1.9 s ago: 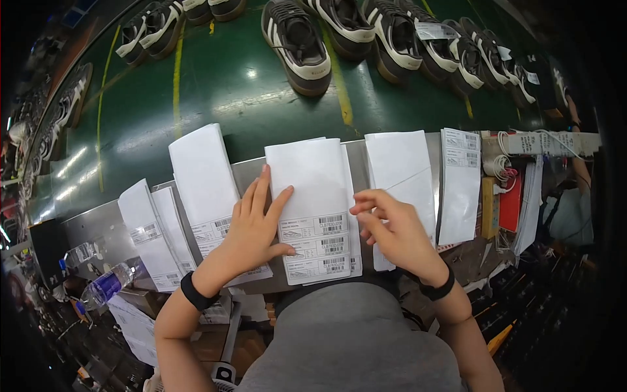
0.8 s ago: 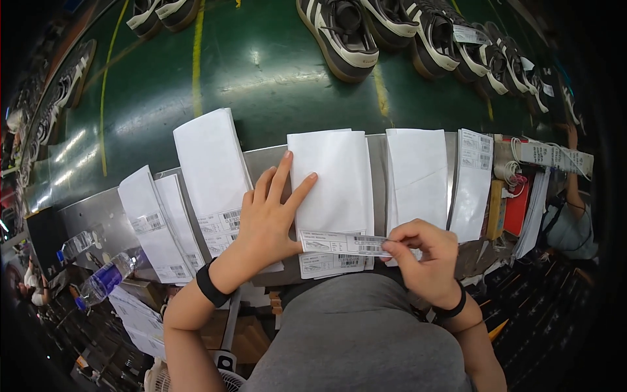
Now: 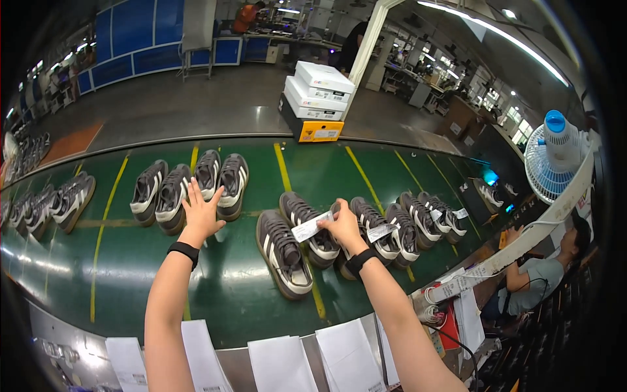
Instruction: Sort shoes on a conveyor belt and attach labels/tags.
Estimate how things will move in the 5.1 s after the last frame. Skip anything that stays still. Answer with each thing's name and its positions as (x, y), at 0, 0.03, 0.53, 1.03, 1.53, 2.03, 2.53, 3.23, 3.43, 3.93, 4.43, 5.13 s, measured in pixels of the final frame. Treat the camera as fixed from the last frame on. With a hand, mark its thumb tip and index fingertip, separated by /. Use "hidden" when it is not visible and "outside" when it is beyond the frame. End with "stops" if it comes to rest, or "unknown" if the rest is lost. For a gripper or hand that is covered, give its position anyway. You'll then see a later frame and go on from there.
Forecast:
dark sneaker with white stripes: (207, 174) (207, 174) (207, 215) (205, 251) (205, 251) (205, 251) (205, 251) (205, 251) (205, 251) (205, 251) (198, 240) (146, 241)
dark sneaker with white stripes: (231, 185) (231, 185) (239, 223) (238, 248) (238, 248) (238, 248) (238, 248) (238, 248) (238, 248) (242, 247) (233, 251) (198, 266)
dark sneaker with white stripes: (148, 192) (148, 192) (148, 192) (148, 192) (148, 192) (148, 192) (148, 186) (108, 215) (101, 231) stops
dark sneaker with white stripes: (173, 198) (173, 198) (173, 198) (173, 198) (173, 198) (173, 198) (175, 196) (129, 228) (116, 243) (124, 243) stops
left hand: (221, 227)/(219, 189) (221, 224)/(218, 189) (238, 263)/(230, 243) (195, 298)/(189, 274) (174, 277)/(166, 239) (165, 241)/(160, 207) (177, 226)/(160, 207) (120, 256)/(105, 232) (108, 257)/(96, 247) (238, 288)/(228, 245) (230, 295)/(214, 271) (146, 279)/(146, 276)
right hand: (321, 222)/(340, 199) (322, 221)/(343, 193) outside outside outside (305, 391)/(317, 379) outside/(305, 379) outside/(296, 379) outside/(296, 382) outside/(292, 386) outside/(288, 387) outside/(283, 390)

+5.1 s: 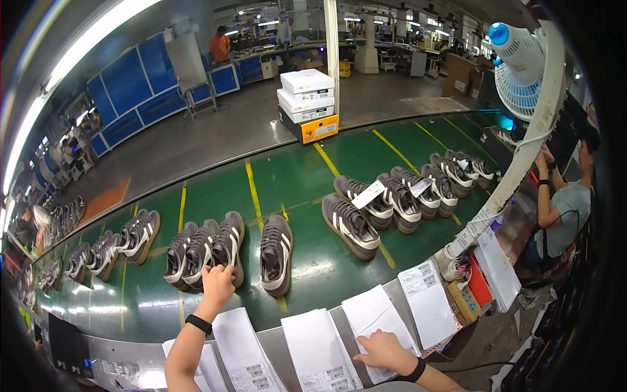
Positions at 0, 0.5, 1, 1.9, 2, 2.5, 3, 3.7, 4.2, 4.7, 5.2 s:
dark sneaker with white stripes: (228, 245) (235, 250) (235, 250) (235, 250) (235, 250) (239, 247) (259, 299) (279, 250) stops
dark sneaker with white stripes: (276, 255) (279, 251) (283, 247) (295, 301) (296, 303) (328, 230) stops
left hand: (232, 278)/(232, 274) (287, 292)/(281, 274) (292, 290)/(280, 283) (310, 343)/(281, 325) (309, 348)/(283, 328) (242, 285)/(233, 275) (270, 343)/(256, 330) (274, 383)/(274, 356) outside/(289, 369) outside/(292, 370) outside/(293, 365)
right hand: (355, 360)/(365, 346) (354, 320)/(356, 306) (280, 253)/(279, 249) (284, 273)/(289, 278) (286, 275)/(290, 275) (278, 235)/(279, 230) (262, 279)/(262, 276) (333, 368)/(336, 366) (335, 381)/(337, 373) outside (350, 376)/(351, 372)

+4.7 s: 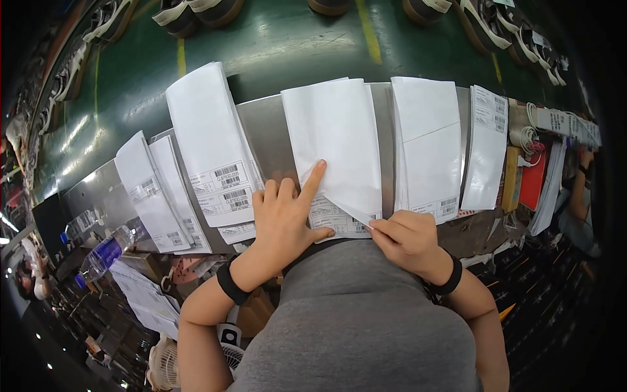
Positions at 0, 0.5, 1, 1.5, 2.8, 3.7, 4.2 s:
white barcode label: (345, 209) (384, 218) outside outside (481, 9) stops
dark sneaker with white stripes: (174, 17) (174, 17) (174, 17) outside outside outside (235, 17)
dark sneaker with white stripes: (218, 11) (218, 11) (218, 11) outside (310, 84) outside outside
left hand: (324, 235)/(322, 165) (335, 223)/(324, 156) (333, 213)/(311, 162) (247, 4)/outside (324, 118)/(278, 91) (269, 16)/(257, 10) (320, 84)/(291, 85)
right hand: (373, 228)/(374, 224) (446, 212)/(449, 205) outside outside (279, 5)/(289, 14) outside (299, 26)/(306, 18)

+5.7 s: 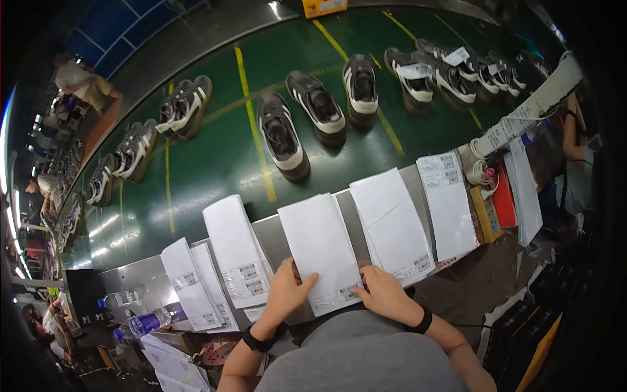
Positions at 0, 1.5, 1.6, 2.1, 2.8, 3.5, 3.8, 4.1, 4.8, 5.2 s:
white barcode label: (336, 297) (336, 297) (336, 297) (349, 299) (340, 268) (405, 279) (421, 143) (373, 68) (317, 75) (323, 82)
dark sneaker with white stripes: (282, 135) (282, 135) (282, 135) (282, 135) (282, 135) (282, 135) (282, 135) (309, 119) (278, 117) (293, 109)
dark sneaker with white stripes: (315, 107) (315, 107) (315, 107) (315, 107) (315, 107) (315, 107) (315, 107) (315, 107) (341, 107) (358, 176)
white label backing sheet: (319, 253) (338, 244) (337, 245) (335, 236) (272, 197) (302, 237) hidden hidden hidden hidden
left hand: (316, 275)/(300, 263) (334, 266)/(319, 266) (333, 266)/(318, 266) (324, 263)/(309, 259) (262, 225)/(253, 206) (326, 260)/(300, 224) (324, 178)/(311, 140) (324, 160)/(305, 151) (294, 164)/(290, 138) (375, 202)/(349, 154)
right hand: (355, 290)/(364, 276) (365, 276)/(371, 262) (365, 277)/(372, 262) (368, 273)/(370, 255) (353, 247)/(359, 230) (397, 263)/(398, 259) (414, 215)/(437, 160) (379, 124)/(387, 75) (337, 85)/(321, 76) (366, 134)/(350, 83)

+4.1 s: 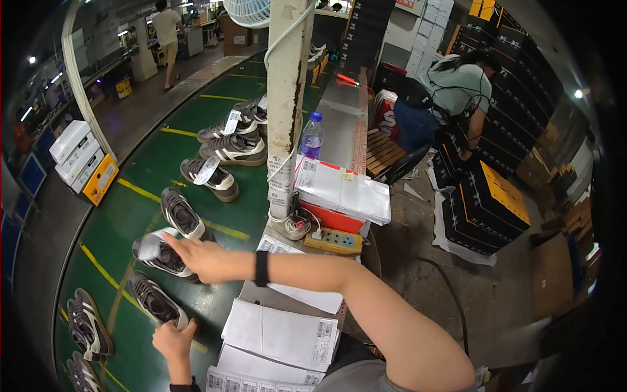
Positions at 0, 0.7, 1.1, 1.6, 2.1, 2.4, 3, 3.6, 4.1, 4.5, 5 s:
white barcode label: (153, 244) (133, 265) (139, 288) (131, 278) (132, 323) (138, 331) (155, 314) (196, 222) (183, 218) stops
dark sneaker with white stripes: (158, 300) (137, 332) (138, 318) (138, 318) (172, 346) (177, 358) (150, 290) stops
dark sneaker with white stripes: (168, 258) (171, 262) (214, 322) (220, 323) (161, 261) stops
dark sneaker with white stripes: (78, 325) (78, 325) (78, 325) (78, 325) (78, 325) (78, 325) (78, 325) (104, 317) (131, 360) stops
dark sneaker with white stripes: (92, 323) (92, 323) (92, 323) (92, 323) (92, 323) (92, 323) (92, 323) (122, 299) (157, 326) (192, 373) (200, 374)
left hand: (192, 322)/(176, 326) (175, 353)/(156, 339) (233, 346)/(190, 330) (206, 369)/(176, 343) (216, 369)/(195, 371) (214, 389)/(194, 387) (135, 312)/(126, 297) (139, 330)/(127, 336) (186, 362)/(174, 362) outside outside
right hand: (196, 270)/(167, 232) (152, 255)/(137, 258) (191, 296)/(149, 270) (186, 287)/(146, 251) (177, 339)/(133, 309) (170, 333)/(136, 307) (148, 279)/(160, 293) (191, 230)/(195, 211) (149, 330)/(136, 319) (169, 362)/(158, 359) (157, 361)/(159, 360)

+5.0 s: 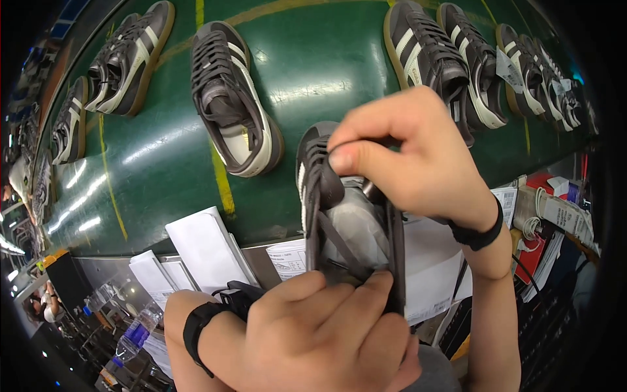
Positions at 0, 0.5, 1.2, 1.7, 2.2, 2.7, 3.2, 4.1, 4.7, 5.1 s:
white barcode label: (291, 255) (291, 255) (291, 255) (291, 255) (334, 300) (388, 331) (392, 331) (401, 359) (458, 88) (441, 64)
dark sneaker with white stripes: (232, 98) (234, 93) (301, 257) (300, 113) stops
dark sneaker with white stripes: (351, 225) (352, 71) (395, 60) stops
dark sneaker with white stripes: (111, 61) (111, 61) (111, 61) (111, 61) (111, 61) (111, 61) (111, 61) (111, 61) (111, 61) (131, 50)
dark sneaker with white stripes: (137, 59) (137, 59) (137, 59) (137, 59) (137, 59) (137, 59) (137, 59) (137, 59) (137, 59) (174, 37)
sheet of barcode labels: (292, 265) (292, 265) (292, 265) (292, 265) (335, 322) (371, 304) (366, 310) (334, 264) stops
left hand: (390, 331)/(377, 318) (274, 168)/(251, 137) (331, 362)/(319, 350) (287, 297)/(279, 258) (319, 334)/(316, 321) (347, 364)/(358, 359) (361, 353)/(368, 341) outside/(386, 341) (210, 126)/(179, 79) (187, 90)/(166, 75)
right hand: (340, 167)/(347, 168) (374, 73)/(357, 57) (305, 176)/(299, 182) (327, 207)/(332, 176) (342, 324)/(360, 310) (353, 363)/(376, 355) (367, 354)/(387, 357) (366, 380)/(379, 381) (455, 95)/(470, 91) (454, 92)/(491, 57)

